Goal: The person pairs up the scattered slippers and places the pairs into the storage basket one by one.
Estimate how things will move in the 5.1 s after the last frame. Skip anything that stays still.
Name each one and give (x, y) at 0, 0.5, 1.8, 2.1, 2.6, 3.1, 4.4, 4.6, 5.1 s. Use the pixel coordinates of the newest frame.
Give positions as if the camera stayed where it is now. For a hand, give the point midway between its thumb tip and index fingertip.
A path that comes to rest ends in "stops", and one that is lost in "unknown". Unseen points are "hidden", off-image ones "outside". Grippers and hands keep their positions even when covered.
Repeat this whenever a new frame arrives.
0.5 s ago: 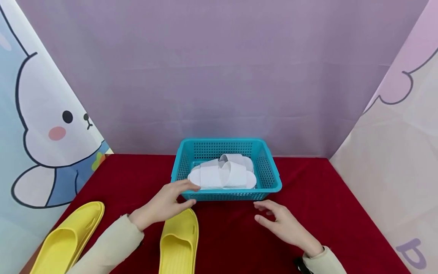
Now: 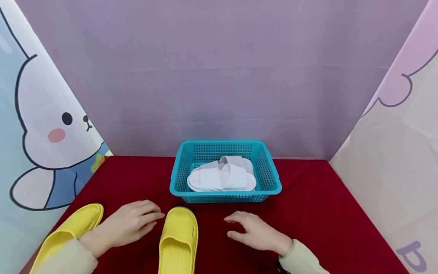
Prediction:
yellow slipper: (64, 239) (64, 239) (64, 239) (64, 239) (64, 239) (64, 239) (75, 231) stops
left hand: (159, 222) (109, 214) (85, 237) (85, 239) (85, 239) (86, 237) (84, 237) (82, 239) (78, 236)
right hand: (224, 227) (196, 225) (170, 229) stops

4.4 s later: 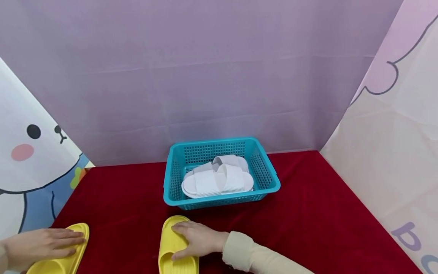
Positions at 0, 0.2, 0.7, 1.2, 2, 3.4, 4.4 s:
yellow slipper: (56, 263) (55, 264) (54, 265) (65, 267) (99, 261) (157, 258) (206, 229)
yellow slipper: (178, 258) (178, 259) (178, 259) (179, 261) (197, 261) (233, 241) (250, 197)
left hand: (68, 264) (67, 267) (62, 264) (66, 258) (72, 263) (131, 261) (179, 230)
right hand: (170, 242) (170, 243) (171, 243) (173, 244) (195, 243) (245, 209) (270, 173)

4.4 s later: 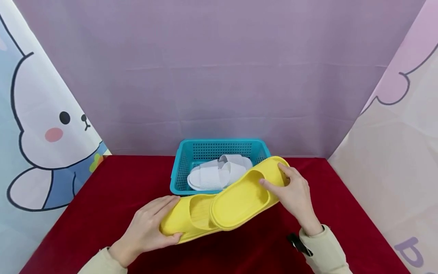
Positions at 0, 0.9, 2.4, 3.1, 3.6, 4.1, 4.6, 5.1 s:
yellow slipper: (204, 217) (215, 200) (221, 199) stops
yellow slipper: (249, 194) (252, 181) (244, 190) (244, 190) (243, 189) (239, 192) (238, 197) (238, 198)
left hand: (180, 216) (197, 196) (201, 202) (200, 204) (196, 203) (192, 204) (195, 204) (199, 203)
right hand: (269, 172) (274, 165) (264, 175) (265, 176) (276, 172) (264, 190) (264, 195) (262, 198)

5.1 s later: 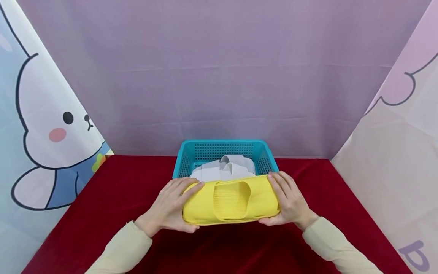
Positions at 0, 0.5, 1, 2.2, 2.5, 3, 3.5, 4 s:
yellow slipper: (220, 202) (221, 203) (219, 203) (219, 202) (218, 195) (222, 167) (223, 152) (223, 150)
yellow slipper: (239, 199) (238, 201) (234, 201) (232, 200) (231, 194) (232, 166) (231, 150) (230, 148)
left hand: (200, 204) (203, 205) (199, 205) (200, 203) (197, 197) (189, 201) (195, 212) (197, 212)
right hand: (263, 199) (260, 203) (254, 203) (249, 199) (251, 194) (252, 168) (249, 150) (244, 147)

